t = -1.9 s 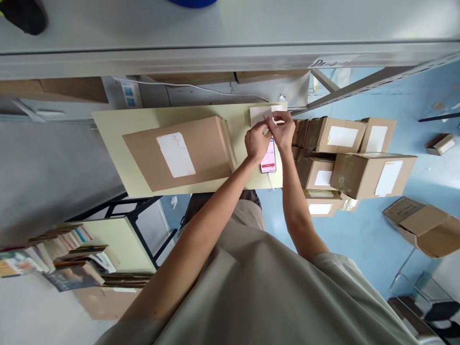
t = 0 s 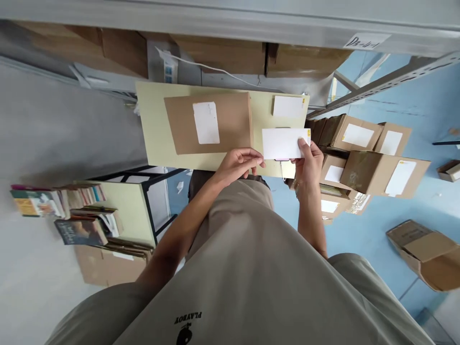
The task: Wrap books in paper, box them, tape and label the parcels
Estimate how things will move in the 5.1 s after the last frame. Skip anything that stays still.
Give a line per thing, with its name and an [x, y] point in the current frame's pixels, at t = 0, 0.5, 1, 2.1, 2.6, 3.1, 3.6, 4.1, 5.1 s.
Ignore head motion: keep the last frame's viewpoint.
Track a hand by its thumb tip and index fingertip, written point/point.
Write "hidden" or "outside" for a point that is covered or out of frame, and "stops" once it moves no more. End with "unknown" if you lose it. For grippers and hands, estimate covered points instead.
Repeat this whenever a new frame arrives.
white label with yellow corner: [286, 144] [273, 147] [257, 155] [174, 154] [135, 165] [135, 171] [136, 150] [200, 140] [199, 155]
white label backing paper: hidden hidden hidden [175, 147] [76, 123] hidden hidden hidden hidden
left hand: [265, 160]/[263, 162] [256, 166]/[253, 169] [259, 170]/[254, 171] [155, 152]/[155, 152] [75, 118]/[70, 125] unknown
right hand: [300, 138]/[297, 146] [289, 138]/[285, 146] [273, 151]/[275, 150] [193, 166]/[203, 172] [127, 174]/[152, 179] [131, 177]/[148, 182] [141, 170]/[146, 175] [196, 164]/[207, 169] [210, 161]/[218, 162]

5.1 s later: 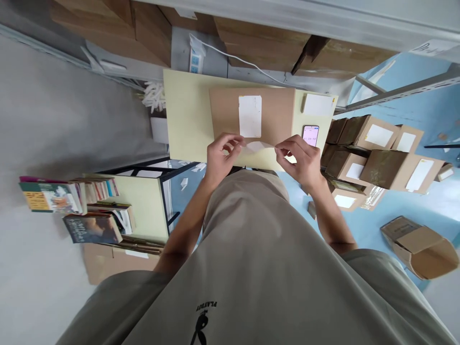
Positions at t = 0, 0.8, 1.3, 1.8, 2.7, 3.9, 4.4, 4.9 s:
white label with yellow corner: [257, 146] [249, 117] [251, 115] [252, 116] [251, 115] [251, 116] [250, 116] [245, 113]
left hand: [245, 141]/[241, 141] [241, 125]/[236, 126] [240, 122]/[239, 123] [241, 123]/[240, 123] [241, 120]/[240, 123] [248, 121]/[242, 125] [247, 107]/[241, 114] [253, 129]/[249, 107]
right hand: [272, 151]/[276, 153] [254, 105]/[267, 111] [255, 110]/[265, 111] [254, 109]/[266, 111] [251, 105]/[264, 110] [252, 115]/[258, 107] [259, 98]/[258, 98] [248, 121]/[245, 100]

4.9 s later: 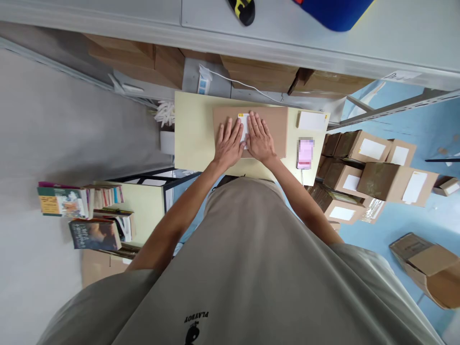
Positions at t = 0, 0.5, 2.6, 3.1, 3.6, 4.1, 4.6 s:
taped cardboard parcel: [250, 131] [250, 131] [285, 223] [338, 233] [332, 220] stops
white label with yellow corner: [244, 128] [247, 127] [294, 219] hidden hidden hidden hidden
left hand: [251, 142]/[247, 123] [249, 143]/[244, 118] [271, 229]/[270, 228] [337, 240]/[333, 238] [340, 241]/[333, 239] [302, 241]/[299, 237] [186, 273]/[193, 256]
right hand: [246, 135]/[244, 117] [246, 147]/[243, 129] [320, 241]/[311, 232] [363, 237]/[362, 242] [355, 231]/[349, 231] [325, 235]/[320, 234] [200, 257]/[214, 245]

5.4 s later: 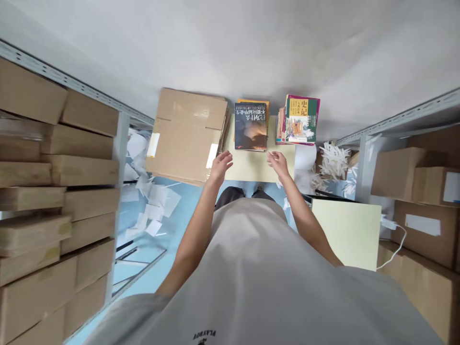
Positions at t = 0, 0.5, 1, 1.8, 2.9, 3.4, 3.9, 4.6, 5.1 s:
dark paperback book: [250, 127] [252, 140] [266, 192] [338, 253] [366, 287] [381, 295] [393, 299] [377, 301] [374, 299]
left hand: [232, 155]/[230, 152] [246, 156]/[239, 158] [253, 185]/[263, 178] [340, 257]/[322, 241] [387, 314]/[376, 286] [413, 328]/[380, 293] [398, 321]/[400, 289] [408, 312]/[398, 291] [418, 319]/[390, 285]
right hand: [266, 151]/[270, 153] [259, 154]/[264, 160] [265, 198]/[268, 199] [341, 286]/[329, 272] [398, 341]/[377, 313] outside/[388, 313] outside/[403, 320] outside/[408, 338] outside/[414, 336]

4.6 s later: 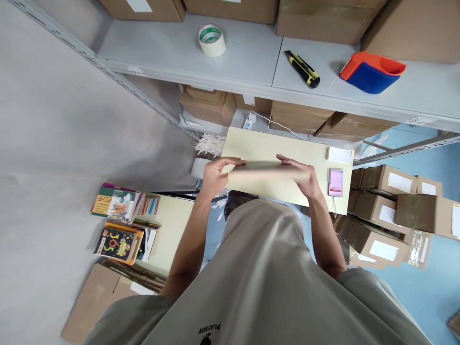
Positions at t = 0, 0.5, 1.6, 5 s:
dark paperback book: [266, 172] [257, 179] [253, 170] [243, 146]
left hand: [244, 169]/[238, 166] [235, 173]/[221, 180] [230, 165]/[233, 167] [214, 178]/[216, 179]
right hand: [284, 171]/[278, 166] [277, 175]/[272, 164] [276, 164]/[272, 169] [218, 164]/[218, 164]

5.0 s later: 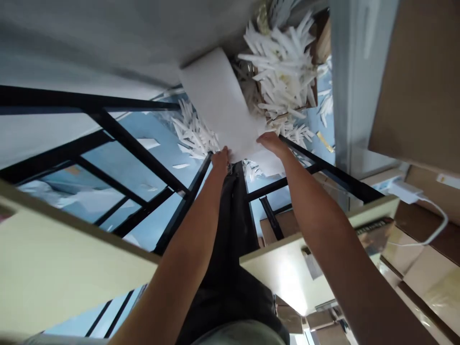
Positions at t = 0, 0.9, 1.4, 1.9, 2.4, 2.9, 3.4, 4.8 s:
dark paperback book: [363, 241] [363, 241] [363, 241] [363, 241] [363, 241] [363, 241] [363, 241] outside
white translucent wrapping sheet: [241, 134] [288, 313] outside outside outside [328, 287] [330, 285] [331, 290]
right hand: [257, 141]/[258, 143] [326, 277]/[337, 257] unknown

